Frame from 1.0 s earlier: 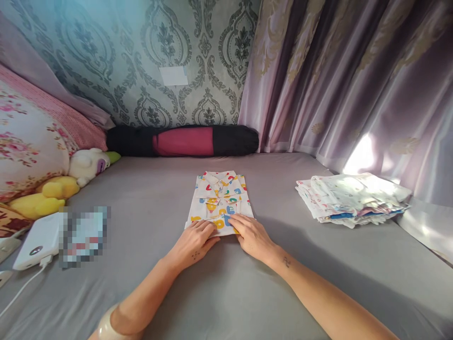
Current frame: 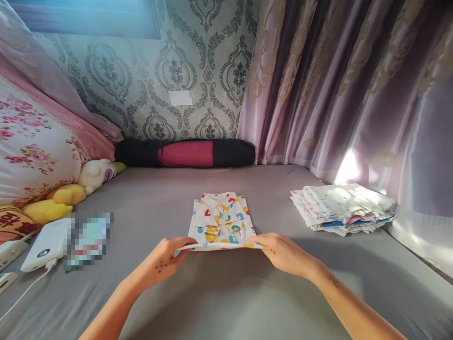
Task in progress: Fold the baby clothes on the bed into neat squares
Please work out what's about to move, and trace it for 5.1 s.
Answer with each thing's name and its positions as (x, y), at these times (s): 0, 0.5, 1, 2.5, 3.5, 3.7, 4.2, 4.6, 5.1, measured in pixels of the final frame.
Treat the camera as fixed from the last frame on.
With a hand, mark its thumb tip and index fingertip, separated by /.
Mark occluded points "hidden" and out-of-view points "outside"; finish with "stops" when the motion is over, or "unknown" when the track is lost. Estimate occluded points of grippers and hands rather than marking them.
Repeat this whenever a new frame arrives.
white baby garment with colorful letters: (222, 221) (221, 212) (222, 209) stops
left hand: (188, 249)/(198, 246) (197, 207)/(196, 212) (200, 198)/(200, 200) (217, 205)/(217, 196) (213, 203)/(206, 196) (211, 205)/(206, 196) (205, 208)/(207, 198) (211, 203)/(209, 195) (212, 205)/(209, 198)
right hand: (267, 247)/(247, 242) (246, 207)/(247, 212) (244, 198)/(244, 200) (221, 204)/(219, 196) (227, 202)/(233, 194) (229, 203)/(232, 194) (238, 204)/(238, 195) (232, 201)/(235, 193) (231, 203)/(235, 195)

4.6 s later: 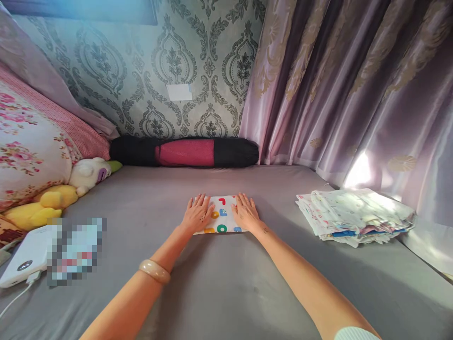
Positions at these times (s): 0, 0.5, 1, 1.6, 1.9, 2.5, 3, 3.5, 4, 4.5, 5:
left hand: (212, 208)/(209, 199) (212, 210)/(209, 201) (221, 211)/(217, 203) (205, 216)/(205, 207) (196, 222)/(199, 218) (190, 220)/(195, 217) (188, 219)/(192, 216) (184, 218)/(190, 214) (184, 217)/(190, 210) (195, 219)/(200, 214) (202, 223)/(205, 217)
right hand: (234, 206)/(237, 197) (233, 207)/(237, 198) (227, 208)/(230, 199) (218, 208)/(221, 198) (215, 211)/(219, 201) (207, 210)/(210, 200) (200, 209)/(203, 200) (193, 209)/(195, 199) (193, 211)/(195, 202) (204, 209)/(206, 199) (212, 207)/(215, 198)

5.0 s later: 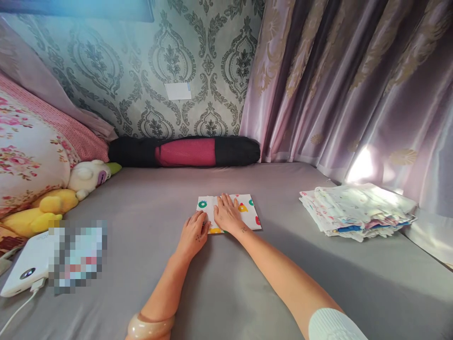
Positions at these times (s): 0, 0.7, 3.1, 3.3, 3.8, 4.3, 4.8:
white baby garment with colorful letters: (226, 213) (226, 213) (225, 189) (226, 188) (225, 214) (224, 217) (223, 217)
left hand: (207, 223)/(209, 216) (215, 226)/(209, 216) (205, 175)/(207, 174) (202, 184)/(208, 182) (198, 230)/(211, 229) (214, 214)/(219, 207) (219, 209)/(218, 200)
right hand: (216, 206)/(218, 197) (224, 206)/(228, 197) (246, 177)/(240, 177) (248, 186)/(240, 186) (252, 228)/(241, 229) (232, 212)/(226, 206) (225, 209)/(225, 199)

